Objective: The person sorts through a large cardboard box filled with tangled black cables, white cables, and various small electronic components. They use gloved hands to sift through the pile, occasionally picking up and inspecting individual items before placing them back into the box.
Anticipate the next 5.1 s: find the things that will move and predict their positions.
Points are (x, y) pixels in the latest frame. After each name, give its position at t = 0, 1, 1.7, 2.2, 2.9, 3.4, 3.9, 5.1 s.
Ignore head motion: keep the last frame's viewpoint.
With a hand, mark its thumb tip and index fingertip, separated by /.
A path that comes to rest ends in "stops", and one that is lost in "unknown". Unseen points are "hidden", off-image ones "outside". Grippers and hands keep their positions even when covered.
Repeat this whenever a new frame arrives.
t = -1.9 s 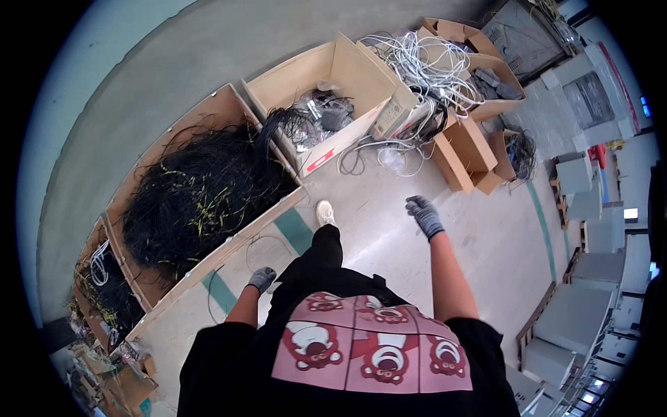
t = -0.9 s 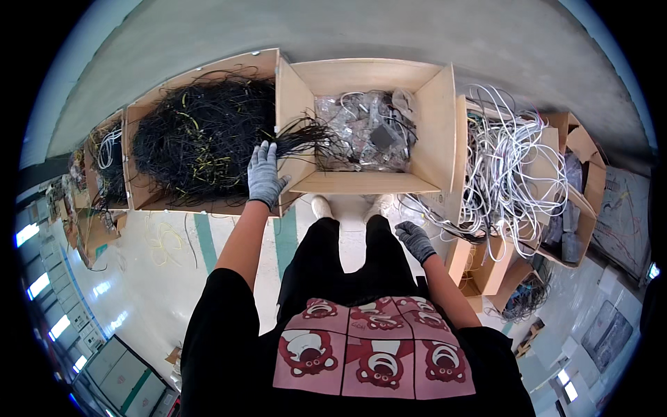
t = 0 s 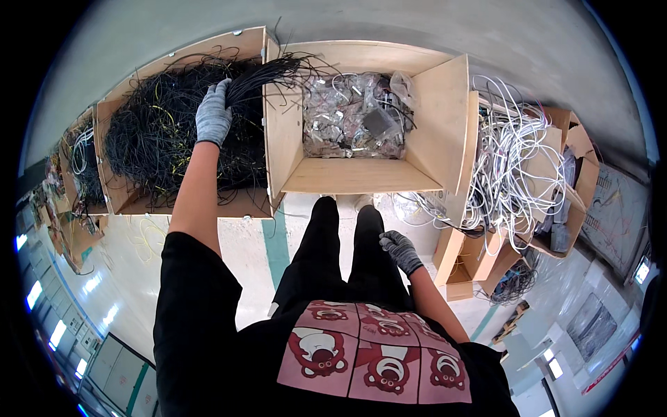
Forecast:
bundle of black cables: (253, 79) (260, 103) stops
small metal bracket: hidden hidden hidden (362, 154) (367, 151) (372, 149) (378, 153) (351, 154)
left hand: (230, 108)/(230, 79) (349, 189)/(345, 172) (378, 205)/(375, 202) (373, 204)/(369, 202) (370, 204)/(367, 202) (382, 204)/(379, 202) (365, 169)/(359, 157) (337, 144)/(349, 141)
right hand: (382, 241)/(381, 239) (388, 185)/(389, 183) (368, 157)/(366, 147) (363, 148)/(364, 144) (351, 164)/(352, 157) (366, 154)/(366, 149) (378, 161)/(380, 156) (365, 153)/(365, 151)

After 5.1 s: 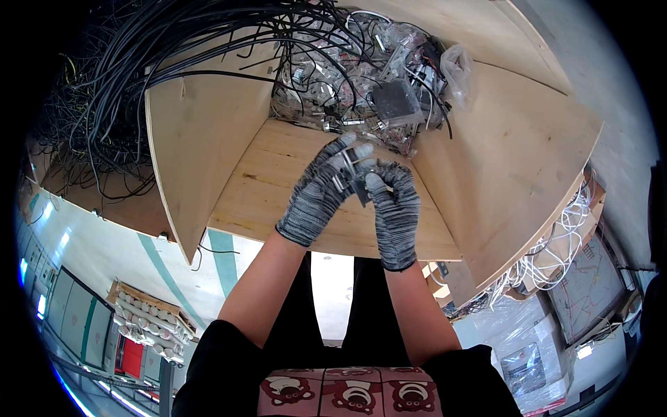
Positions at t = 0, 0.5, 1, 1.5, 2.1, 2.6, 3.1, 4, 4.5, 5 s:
small metal bracket: (345, 168) (307, 154) (262, 140) (237, 167) (237, 198) (244, 187) (245, 187) (242, 185) stops
left hand: (323, 145)/(347, 137) (275, 146)/(262, 125) (263, 146)/(267, 129) (239, 158)/(243, 142) (239, 181)/(249, 169) (245, 177)/(252, 162) (246, 175)/(251, 162) (244, 174)/(249, 161) stops
right hand: (373, 179)/(374, 173) (363, 186)/(360, 182) (361, 125)/(357, 118) (292, 102)/(285, 91) (326, 96)/(323, 82) (306, 102)/(308, 96) (299, 100)/(293, 91) (330, 115)/(323, 103) (319, 122)/(315, 115) (326, 116)/(320, 105)

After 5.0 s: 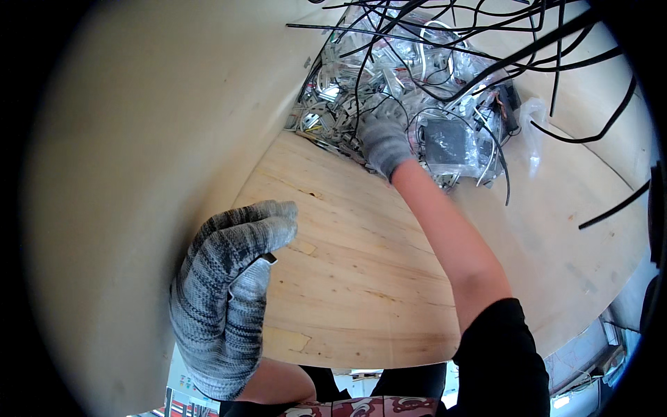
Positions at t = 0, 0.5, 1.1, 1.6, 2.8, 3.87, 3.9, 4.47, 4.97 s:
small metal bracket: (254, 269) (256, 267) (247, 264) (260, 260) (259, 256) (228, 251) (226, 254) hidden hidden
small metal clip: hidden hidden hidden hidden (354, 105) (238, 240) (237, 243) hidden hidden
left hand: (266, 260)/(282, 227) (269, 260)/(286, 229) (261, 258)/(278, 223) (271, 255)/(286, 222) (273, 252)/(285, 219) (250, 244)/(254, 219) (248, 244)/(252, 220) (262, 243)/(283, 217) (266, 242)/(285, 215)
right hand: (369, 144)/(363, 128) (397, 172)/(393, 159) (381, 164)/(367, 141) (364, 136)/(365, 129) (353, 105)/(356, 95) (327, 188)/(327, 177) (337, 161)/(335, 153) (351, 138)/(350, 128) (354, 125)/(352, 115)

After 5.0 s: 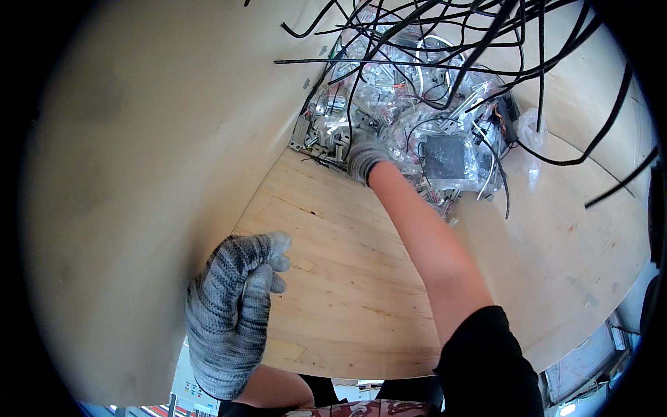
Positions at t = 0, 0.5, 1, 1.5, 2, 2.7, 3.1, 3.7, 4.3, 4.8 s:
small metal bracket: hidden hidden hidden hidden hidden hidden hidden (213, 273) (237, 266) (239, 265)
dark gray box in plastic wrap: (445, 157) (445, 157) (445, 157) (445, 157) (445, 157) (445, 157) (445, 157) (445, 157) (445, 157) (452, 135)
left hand: (261, 267)/(276, 243) (268, 264)/(286, 240) (255, 270)/(270, 245) (257, 270)/(273, 243) (259, 263)/(275, 241) (259, 257)/(268, 237) (258, 253)/(265, 234) (246, 256)/(252, 236) (256, 255)/(260, 232) (256, 252)/(259, 226)
right hand: (349, 143)/(347, 134) (325, 152)/(323, 138) (338, 146)/(331, 122) (332, 126)/(335, 112) (350, 120)/(352, 103) (329, 148)/(328, 141) (340, 251)/(310, 233) (317, 382)/(288, 356) (416, 190)/(413, 188) (424, 120)/(429, 116)

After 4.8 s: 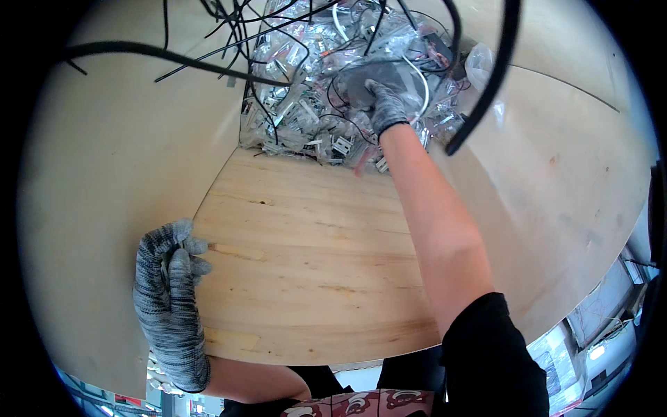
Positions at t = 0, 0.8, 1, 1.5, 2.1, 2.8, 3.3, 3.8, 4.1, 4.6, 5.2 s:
small metal bracket: (167, 269) (158, 265) (158, 261) (156, 264) (153, 267) (153, 262) (157, 258) (156, 263) (156, 267) (156, 265) hidden
dark gray box in plastic wrap: (375, 83) (304, 12) (304, 12) (304, 12) hidden hidden hidden hidden hidden hidden hidden
clear zip bag of parts: (363, 156) (363, 156) (363, 156) (363, 156) (363, 156) (363, 156) (363, 156) (355, 163) (334, 154) (293, 131) (274, 126)
left hand: (178, 254)/(179, 229) (168, 254)/(169, 230) (168, 253)/(167, 230) (170, 253)/(167, 228) (166, 256)/(167, 230) (165, 253)/(167, 227) (166, 253)/(168, 225) (166, 256)/(167, 229) (175, 250)/(177, 225) (166, 255)/(164, 232) (175, 257)/(169, 232)
right hand: (362, 81)/(369, 76) (348, 115)/(351, 115) (306, 128)/(314, 109) (367, 138)/(371, 129) (380, 151)/(382, 148) (394, 146)/(396, 140) (386, 168)/(383, 153) (353, 181)/(343, 171) (339, 143)/(338, 141) (269, 173)/(266, 138) (333, 147)/(337, 139)

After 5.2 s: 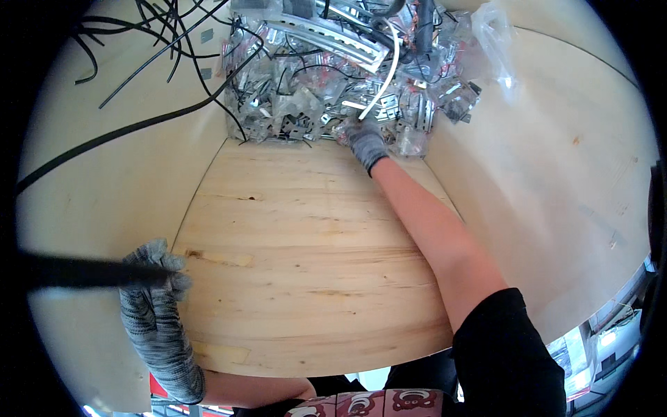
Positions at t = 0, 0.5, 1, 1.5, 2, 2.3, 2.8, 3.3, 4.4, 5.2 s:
small metal bracket: hidden hidden hidden hidden (150, 281) (155, 277) (151, 283) (145, 290) (170, 294) hidden
shiny slotted metal bracket: hidden hidden hidden hidden hidden hidden (337, 129) (350, 128) (206, 227) hidden
left hand: (161, 270)/(155, 243) (161, 265)/(156, 240) (163, 271)/(154, 246) (163, 262)/(162, 235) (168, 268)/(162, 239) (164, 272)/(158, 243) (162, 273)/(156, 241) (164, 265)/(160, 238) (189, 307)/(167, 244) (198, 335)/(192, 317)
right hand: (338, 125)/(343, 116) (204, 103)/(205, 86) (316, 154)/(306, 146) (395, 140)/(396, 129) (335, 134)/(328, 118) (342, 123)/(344, 115) (350, 128)/(352, 123) (358, 137)/(355, 124) (245, 247)/(243, 234) (374, 138)/(382, 122)

